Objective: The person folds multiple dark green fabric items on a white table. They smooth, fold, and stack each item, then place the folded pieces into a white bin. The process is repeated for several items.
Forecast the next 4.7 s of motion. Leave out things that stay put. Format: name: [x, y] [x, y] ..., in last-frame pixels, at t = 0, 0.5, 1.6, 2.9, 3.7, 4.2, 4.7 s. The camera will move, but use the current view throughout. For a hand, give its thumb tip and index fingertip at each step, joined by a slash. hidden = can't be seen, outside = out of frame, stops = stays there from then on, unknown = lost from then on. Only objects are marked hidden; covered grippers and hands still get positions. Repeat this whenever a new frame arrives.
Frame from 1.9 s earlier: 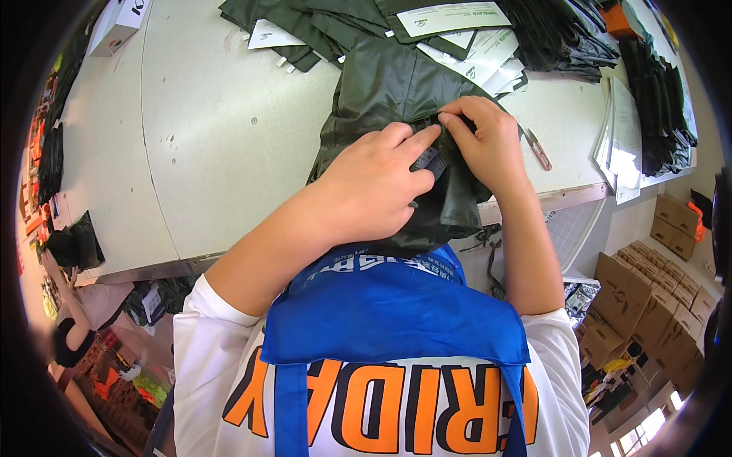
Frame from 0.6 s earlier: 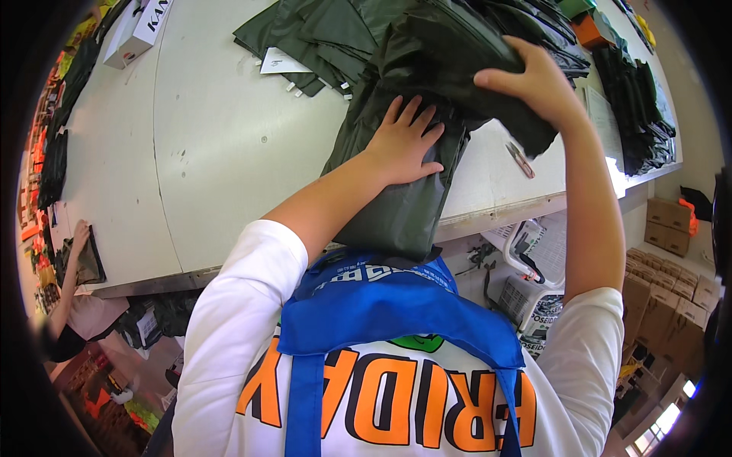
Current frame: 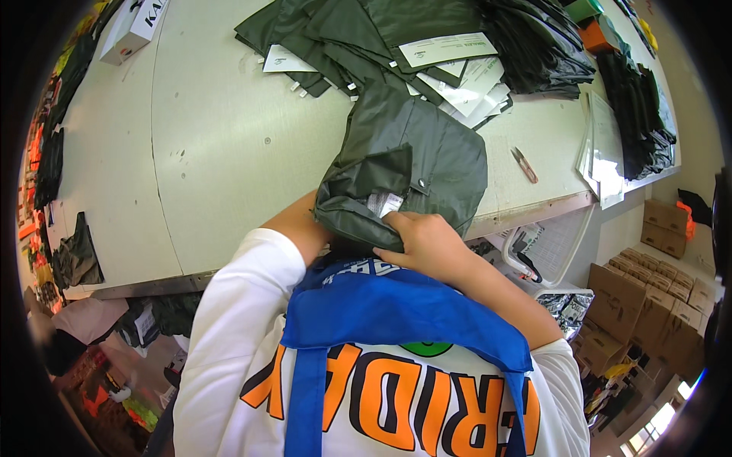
dark green raincoat: [403, 169] [393, 177] [364, 188] [387, 220] [420, 194] [402, 174] [387, 236]
dark green zip pouch with label: [432, 29] [432, 29] [432, 29] [432, 29] [423, 14] [303, 163] [277, 187]
left hand: [421, 175]/[428, 149] [373, 232]/[387, 198] [326, 188]/[320, 172] [359, 175]/[350, 153] [382, 59]/[374, 58] [325, 226]/[286, 204] [311, 193]/[320, 172]
right hand: [384, 252]/[389, 225] [384, 279]/[378, 252] [399, 197]/[401, 182] [431, 245]/[413, 200] [456, 234]/[461, 178] [440, 210]/[440, 146] [443, 239]/[400, 207]

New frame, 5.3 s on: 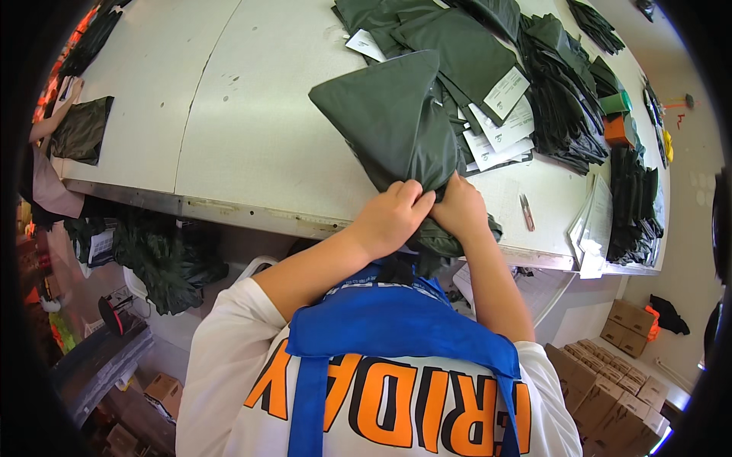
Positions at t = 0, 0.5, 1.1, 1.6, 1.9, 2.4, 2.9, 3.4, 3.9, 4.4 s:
dark green raincoat: [440, 232] [436, 222] [457, 202] [401, 220] [399, 225] [425, 216] [404, 220] [386, 212] [371, 219] [385, 231]
dark green zip pouch with label: [391, 120] [445, 106] [473, 120] [399, 133] [388, 137] [396, 133] [400, 125] [380, 117] [369, 117] [371, 147]
left hand: [416, 207]/[431, 192] [378, 169]/[378, 128] [392, 201]/[405, 163] [391, 193]/[381, 164] [385, 215]/[362, 165] [405, 223]/[410, 201] [391, 195]/[374, 165] [366, 208]/[358, 166] [353, 207]/[343, 163] [342, 225]/[331, 186]
right hand: [428, 203]/[448, 169] [440, 180]/[447, 159] [475, 152]/[470, 149] [421, 169]/[426, 146] [411, 189]/[409, 181] [420, 179]/[420, 181] [404, 161]/[407, 141] [364, 146]/[369, 113] [354, 177]/[355, 144] [410, 186]/[423, 179]

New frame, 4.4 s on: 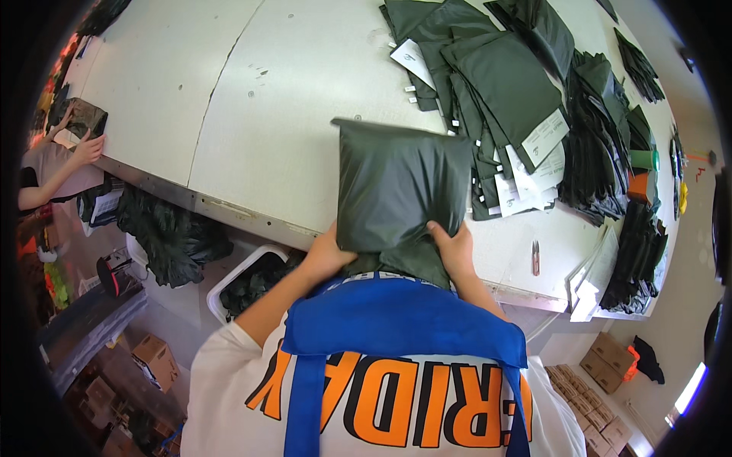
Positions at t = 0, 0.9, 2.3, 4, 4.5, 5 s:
dark green raincoat: [400, 260] [407, 206] [432, 239] [420, 236] [408, 233] [404, 206]
dark green zip pouch with label: [403, 185] [450, 238] [459, 265] [464, 248] [459, 236] [460, 209]
left hand: [359, 249]/[352, 205] [408, 187]/[403, 177] [419, 218]/[428, 221] [410, 184]/[408, 178] [385, 195]/[382, 189] [385, 168]/[382, 163]
right hand: [432, 220]/[446, 211] [435, 171]/[445, 149] [448, 205]/[455, 192] [432, 206]/[446, 174] [433, 182]/[448, 170] [386, 260]/[380, 222]

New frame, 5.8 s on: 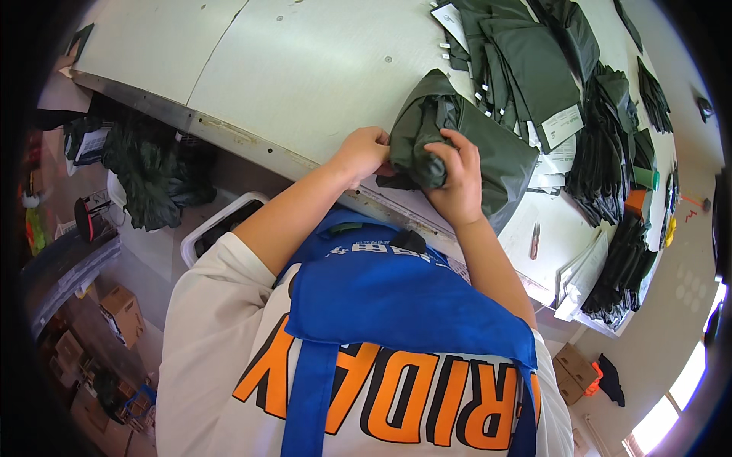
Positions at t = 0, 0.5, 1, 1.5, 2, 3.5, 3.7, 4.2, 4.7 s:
dark green raincoat: [429, 143] [424, 141] [431, 122] [426, 113] hidden hidden hidden hidden hidden
dark green zip pouch with label: [475, 154] [469, 151] [463, 149] [461, 146] [458, 151] [471, 169] [471, 169] [469, 157] [448, 164]
left hand: [399, 153]/[396, 152] [392, 153]/[392, 149] [389, 161]/[383, 154] [392, 149]/[386, 126] [396, 124]/[389, 117] [434, 138]/[433, 135] [435, 140]/[429, 133] [405, 184]/[399, 180] [386, 206]/[376, 200]
right hand: [426, 176]/[428, 148] [427, 180]/[416, 154] [403, 172]/[400, 140] [397, 167]/[401, 132] [400, 162]/[416, 114] [414, 203]/[410, 194] [422, 185]/[423, 178] [420, 180]/[420, 178] [426, 136]/[432, 138]

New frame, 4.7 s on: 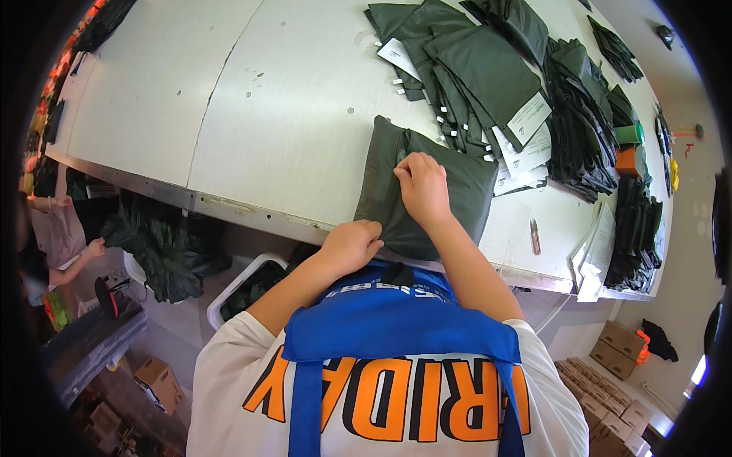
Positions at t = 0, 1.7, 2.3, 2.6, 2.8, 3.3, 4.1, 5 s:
dark green zip pouch with label: [426, 192] [506, 261] [550, 325] hidden hidden hidden hidden hidden
dark green hooded raincoat: hidden hidden hidden hidden [309, 314] [309, 314] [296, 370] [315, 329]
left hand: [381, 244]/[370, 241] [479, 284]/[491, 245] [526, 370]/[546, 361] [555, 437]/[574, 443] [427, 381]/[425, 377] [312, 317]/[286, 328] [302, 402]/[284, 402] [318, 344]/[315, 339]
right hand: [399, 172]/[405, 173] [458, 291]/[528, 267] [547, 353]/[539, 360] [472, 312]/[475, 303] [438, 311]/[435, 296] [430, 287]/[429, 279] [366, 297]/[362, 289] [397, 297]/[392, 288]

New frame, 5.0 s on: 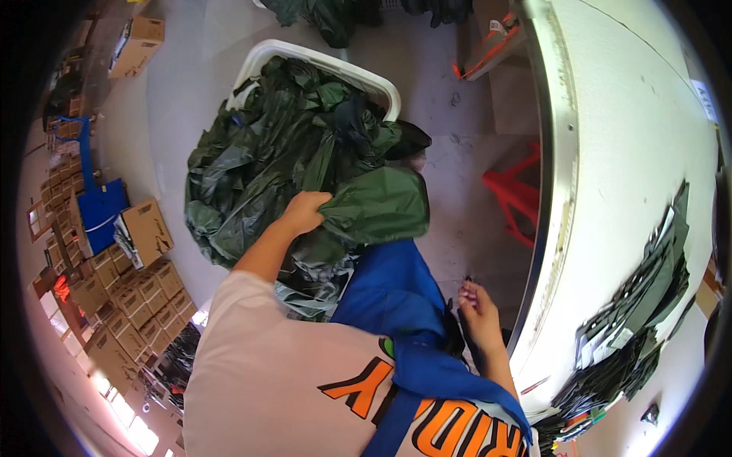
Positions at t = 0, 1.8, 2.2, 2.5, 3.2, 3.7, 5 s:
dark green hooded raincoat: [355, 206] hidden [700, 245] [691, 228] [684, 220] [685, 239] [642, 243]

